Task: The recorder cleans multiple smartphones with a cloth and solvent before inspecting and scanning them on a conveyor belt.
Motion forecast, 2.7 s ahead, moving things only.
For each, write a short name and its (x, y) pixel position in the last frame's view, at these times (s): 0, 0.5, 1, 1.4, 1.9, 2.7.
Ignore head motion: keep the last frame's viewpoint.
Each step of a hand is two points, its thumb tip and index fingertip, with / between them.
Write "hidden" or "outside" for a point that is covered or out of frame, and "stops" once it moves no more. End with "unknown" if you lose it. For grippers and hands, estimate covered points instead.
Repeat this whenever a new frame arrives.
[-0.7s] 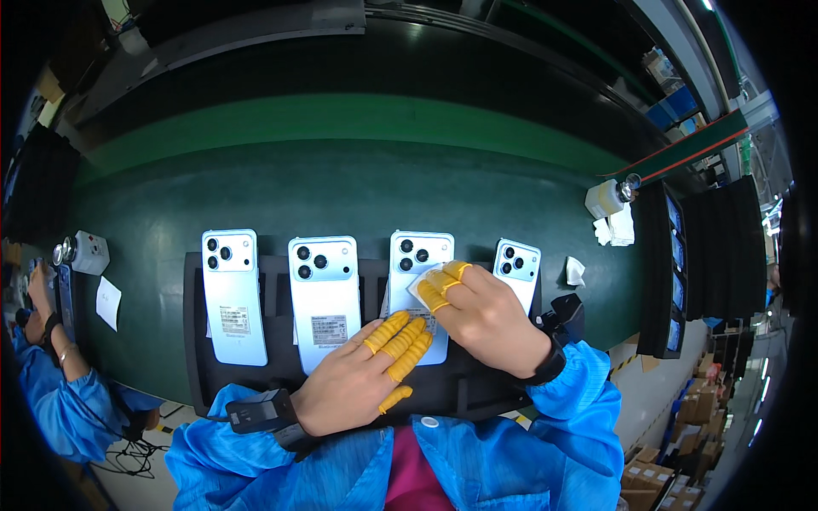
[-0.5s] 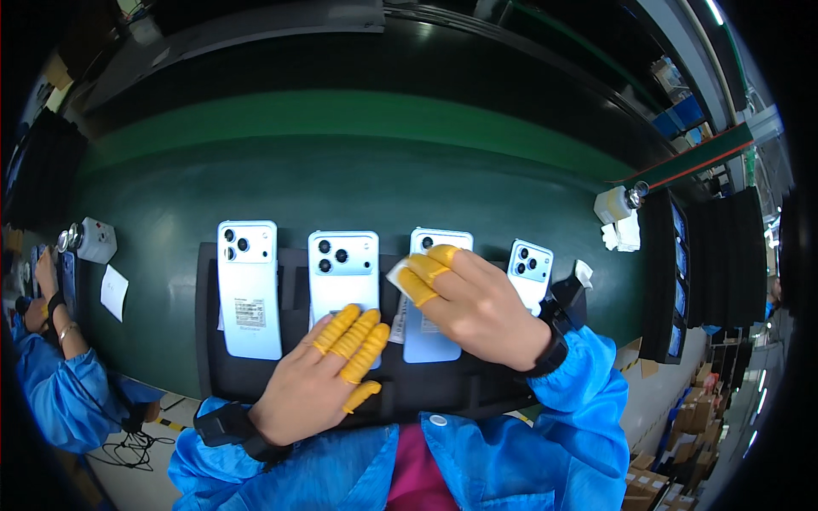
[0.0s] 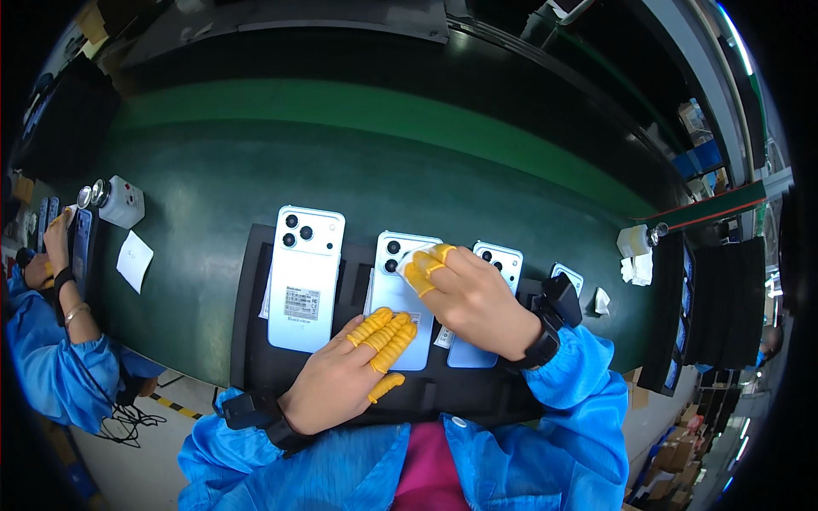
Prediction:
white cleaning cloth: (406, 264) (399, 272) (284, 220) (336, 246) (328, 257) (669, 7)
left hand: (403, 380)/(405, 332) (402, 380)/(401, 341) (347, 364)/(346, 310) (355, 368)/(345, 314) (356, 367)/(346, 319) (343, 354)/(343, 307)
right hand: (433, 302)/(426, 290) (424, 315)/(415, 302) (314, 238)/(307, 229) (359, 277)/(345, 265) (350, 281)/(342, 271) (688, 23)/(669, 0)

